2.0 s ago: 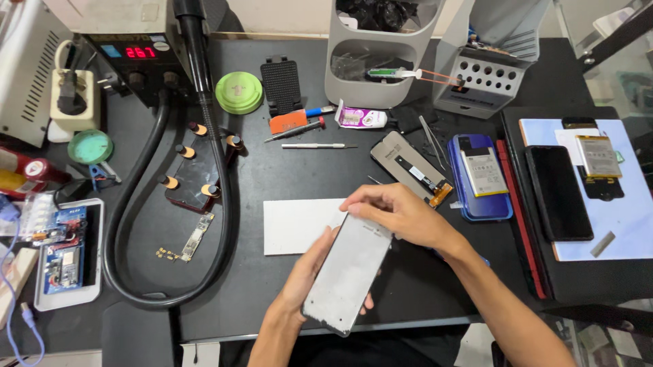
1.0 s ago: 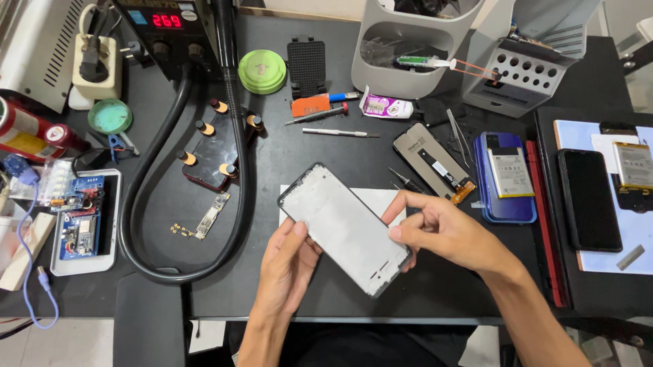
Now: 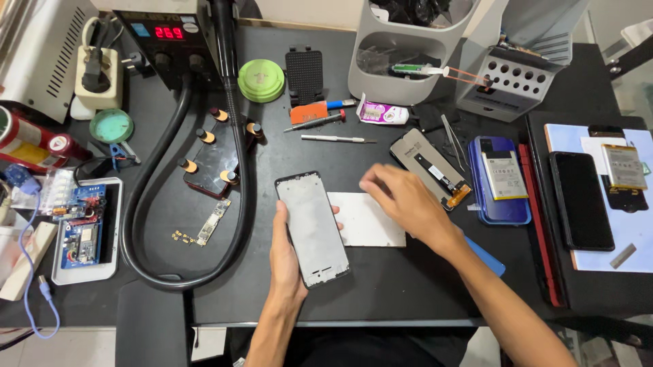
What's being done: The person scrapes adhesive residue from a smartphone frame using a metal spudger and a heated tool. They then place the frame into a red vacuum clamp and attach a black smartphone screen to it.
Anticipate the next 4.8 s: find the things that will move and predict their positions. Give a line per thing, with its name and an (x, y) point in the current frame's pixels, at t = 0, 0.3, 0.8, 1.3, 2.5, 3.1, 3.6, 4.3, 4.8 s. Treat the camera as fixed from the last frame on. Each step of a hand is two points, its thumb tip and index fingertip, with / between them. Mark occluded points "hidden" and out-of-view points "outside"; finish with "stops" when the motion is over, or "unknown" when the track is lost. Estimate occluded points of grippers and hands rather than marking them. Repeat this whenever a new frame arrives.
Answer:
silver smartphone frame with black edges: (312, 228) (318, 225) (331, 224) (324, 220) (316, 223) (316, 223) (317, 222) (316, 226) (312, 224)
silver metal scraper blade tool: (338, 139) (338, 139) (403, 180) (402, 274) (394, 288) (395, 288) (382, 267) (374, 253) (359, 235)
left hand: (278, 205)/(325, 200) (321, 212)/(321, 193) (336, 216)/(327, 197) (330, 215)/(302, 196) (322, 217)/(296, 194) (323, 216)/(288, 192) (325, 218)/(293, 194) (323, 220)/(295, 197) (320, 222)/(287, 199)
right hand: (365, 186)/(368, 184) (350, 150)/(350, 136) (378, 178)/(389, 174) (380, 264)/(383, 251) (374, 277)/(376, 267) (375, 277)/(378, 269) (363, 257)/(367, 251) (351, 243)/(355, 236) (339, 230)/(343, 221)

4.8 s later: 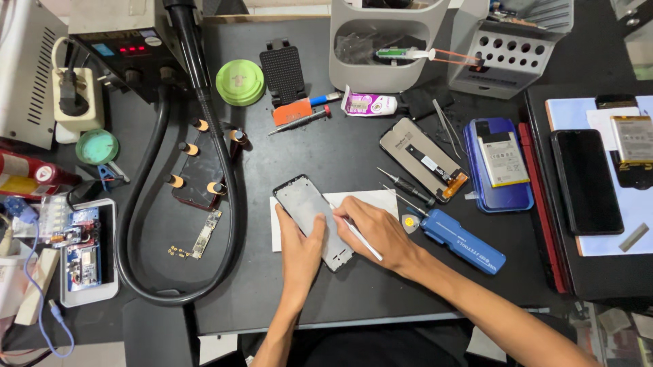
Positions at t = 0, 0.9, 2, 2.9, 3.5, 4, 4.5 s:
silver smartphone frame with black edges: (312, 219) (359, 169) (346, 264) (350, 271) (338, 285) (341, 287) (344, 270)
silver metal scraper blade tool: (356, 231) (390, 224) (386, 261) (390, 260) (432, 262) (433, 259) (436, 239)
left hand: (320, 216)/(286, 195) (352, 184)/(366, 141) (348, 254)/(350, 229) (351, 270)/(338, 210) (334, 287)/(364, 222) (337, 288)/(371, 223) (346, 267)/(377, 206)
right hand: (338, 224)/(342, 216) (368, 206)/(375, 206) (366, 248)/(368, 239) (369, 247)/(371, 237) (399, 259)/(400, 246) (401, 257)/(402, 246) (404, 236)/(402, 225)

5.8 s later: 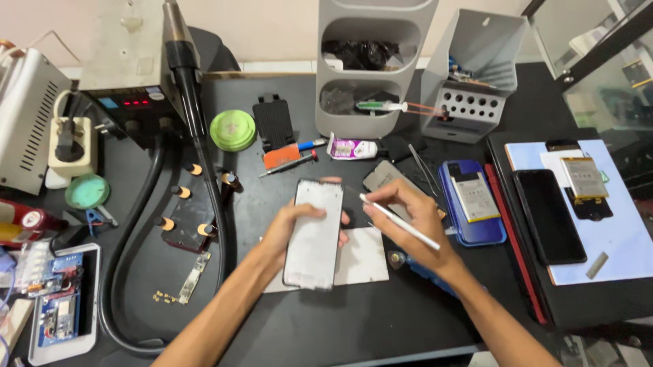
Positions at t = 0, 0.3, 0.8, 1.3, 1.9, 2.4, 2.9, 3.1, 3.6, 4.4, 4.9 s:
silver smartphone frame with black edges: (313, 234) (317, 248) (330, 239) (318, 251) (328, 293) (327, 293) (325, 292) (322, 291) (321, 286) stops
silver metal scraper blade tool: (396, 219) (393, 231) (404, 228) (398, 234) (405, 284) (410, 283) (407, 280) (409, 277) (396, 264) (386, 263) (385, 259)
left hand: (320, 213)/(338, 181) (323, 230)/(341, 198) (339, 223)/(357, 194) (324, 232)/(343, 198) (336, 271)/(356, 238) (336, 272)/(355, 239) (332, 271)/(355, 239) (331, 271)/(357, 239) (329, 265)/(352, 237) (330, 266)/(353, 245) (331, 264)/(356, 241)
right hand: (370, 213)/(370, 203) (368, 225)/(369, 216) (376, 220)/(377, 209) (379, 230)/(377, 216) (380, 270)/(390, 267) (384, 271)/(393, 267) (382, 270)/(390, 264) (381, 270)/(390, 265) (375, 261)/(372, 251) (363, 260)/(365, 249) (362, 257)/(363, 247)

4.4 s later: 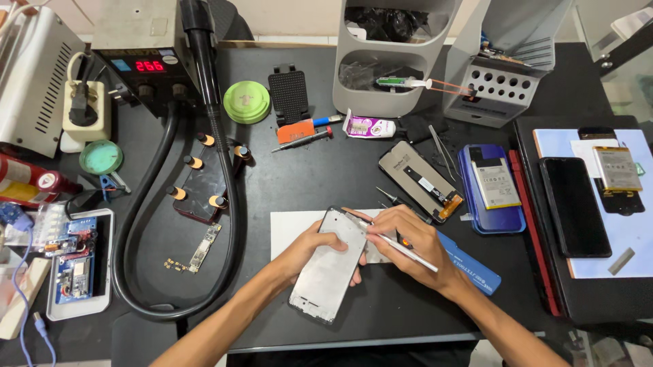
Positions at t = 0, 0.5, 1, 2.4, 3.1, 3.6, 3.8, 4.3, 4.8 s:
silver smartphone frame with black edges: (329, 265) (329, 262) (336, 279) (337, 288) (336, 284) (349, 290) (347, 299) (345, 297) (342, 297)
silver metal scraper blade tool: (396, 247) (395, 243) (408, 265) (418, 274) (409, 268) (427, 275) (429, 285) (418, 274) (415, 272)
left hand: (340, 246)/(363, 227) (341, 244)/(366, 223) (349, 260)/(371, 246) (352, 268)/(373, 260) (350, 264)/(369, 259) (364, 253)/(385, 244) (363, 262)/(384, 246) (368, 253)/(381, 245) (365, 247)/(377, 250)
right hand: (373, 243)/(375, 232) (372, 240)/(374, 229) (382, 254)/(384, 246) (387, 263)/(389, 250) (380, 257)/(383, 249) (394, 258)/(396, 246) (390, 270)/(394, 260) (383, 264)/(390, 256) (380, 262)/(384, 255)

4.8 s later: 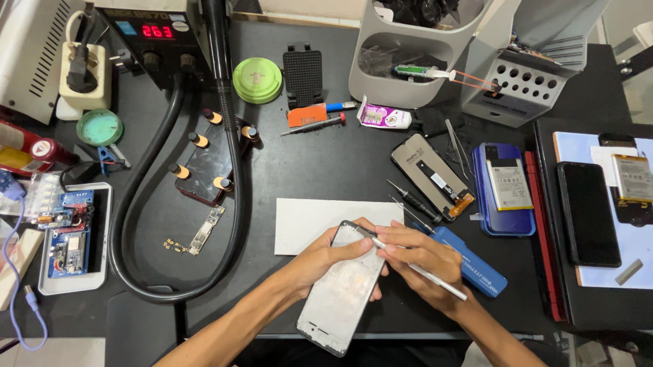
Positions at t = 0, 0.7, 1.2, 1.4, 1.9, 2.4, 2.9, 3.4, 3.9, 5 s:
silver smartphone frame with black edges: (342, 288) (347, 288) (346, 287) (345, 287) (345, 286) (346, 294) (346, 292) (350, 292) (378, 240) (344, 268)
silver metal scraper blade tool: (418, 268) (426, 268) (420, 267) (419, 268) (414, 264) (419, 262) (411, 271) (428, 243) (457, 226) (459, 236)
left hand: (370, 240)/(381, 243) (374, 237)/(390, 237) (374, 239)/(384, 242) (373, 238)/(383, 242) (373, 237)/(381, 241) (374, 241)/(390, 253) (381, 255)/(385, 248) (376, 259)/(388, 250) (387, 234)/(399, 218) (301, 238)/(375, 240)
right hand: (383, 255)/(388, 249) (392, 253)/(401, 249) (385, 252)/(395, 248) (384, 254)/(395, 249) (382, 250)/(388, 245) (384, 253)/(391, 243) (382, 255)/(387, 249) (394, 239)/(399, 232) (419, 206)/(431, 205) (421, 224)/(400, 220)

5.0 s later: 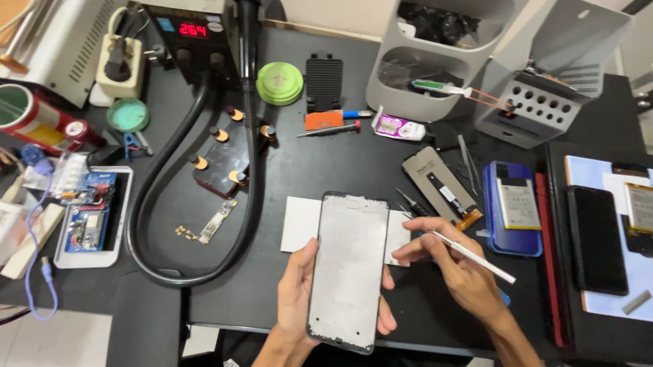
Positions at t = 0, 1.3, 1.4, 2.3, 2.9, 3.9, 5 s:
silver smartphone frame with black edges: (348, 271) (334, 196) (333, 199) (321, 201) (322, 183) (289, 186) (283, 156)
silver metal scraper blade tool: (464, 252) (368, 200) (368, 200) hidden hidden hidden hidden
smartphone screen with orange flex cable: (442, 188) (442, 188) (445, 183) (351, 198) (320, 170) (291, 173) (276, 148)
dark red phone with orange-knob clamps: (227, 158) (227, 158) (227, 158) (227, 158) (227, 158) (227, 152) (193, 132)
left hand: (308, 239)/(380, 247) (322, 203)/(328, 183) (321, 206)/(326, 184) (327, 217)/(336, 188) (284, 207)/(274, 183) (236, 162)/(216, 139) (235, 151)/(171, 127)
right hand: (427, 236)/(406, 231) (415, 217)/(437, 177) (410, 213)/(435, 172) (351, 242)/(362, 183) (353, 208)/(349, 157) (327, 178)/(292, 160) (303, 179)/(302, 134)

